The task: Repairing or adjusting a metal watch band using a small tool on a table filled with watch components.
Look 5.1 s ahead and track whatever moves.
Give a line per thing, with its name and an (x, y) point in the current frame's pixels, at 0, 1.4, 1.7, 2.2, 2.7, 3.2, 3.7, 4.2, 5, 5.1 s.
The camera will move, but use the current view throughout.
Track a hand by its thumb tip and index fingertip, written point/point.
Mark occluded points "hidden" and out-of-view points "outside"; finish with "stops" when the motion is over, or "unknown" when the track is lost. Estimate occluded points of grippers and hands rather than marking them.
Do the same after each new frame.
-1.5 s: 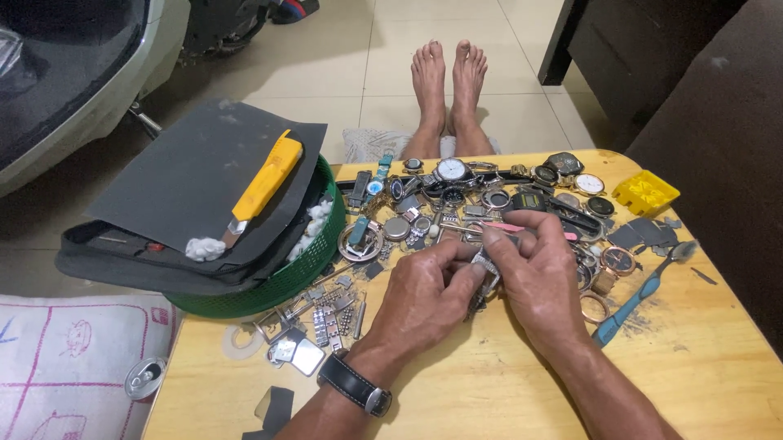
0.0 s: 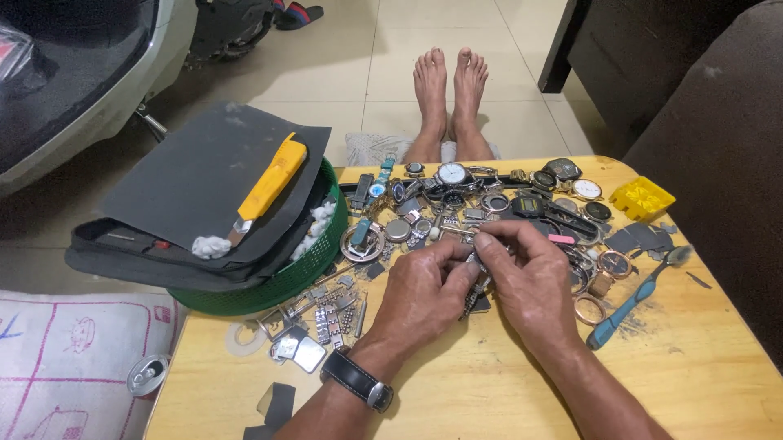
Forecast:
right hand: (482, 242)/(486, 232) (491, 243)/(509, 219) (493, 239)/(511, 222) (489, 248)/(506, 223) (483, 249)/(501, 221) (493, 236)/(509, 219) (483, 244)/(503, 220) stops

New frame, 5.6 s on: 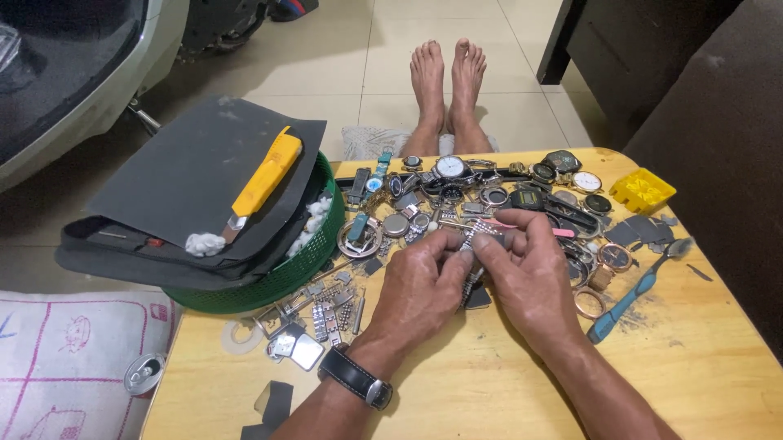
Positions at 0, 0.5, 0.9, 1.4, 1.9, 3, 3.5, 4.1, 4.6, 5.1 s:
left hand: (462, 257)/(470, 250) (468, 259)/(476, 256) (463, 255)/(475, 249) (466, 260)/(477, 250) (464, 252)/(483, 237) (469, 260)/(480, 254) (465, 263)/(477, 256) (469, 268)/(482, 262) (462, 260)/(473, 253) (463, 258)/(474, 251)

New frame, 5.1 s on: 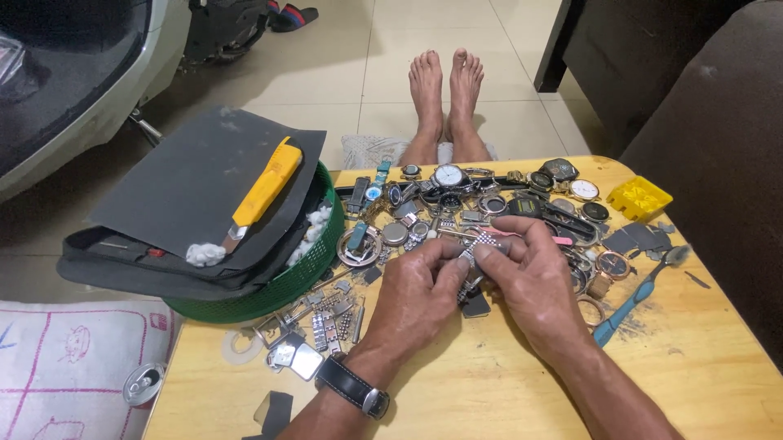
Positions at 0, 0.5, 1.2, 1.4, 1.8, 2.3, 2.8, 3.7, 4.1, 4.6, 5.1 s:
right hand: (479, 252)/(495, 225) (490, 243)/(502, 225) (485, 241)/(500, 225) (476, 251)/(496, 229) (483, 241)/(501, 222) (476, 249)/(499, 226) (481, 246)/(500, 226) (480, 243)/(501, 224) (475, 252)/(494, 227) (477, 250)/(479, 239) (480, 245)/(487, 235)

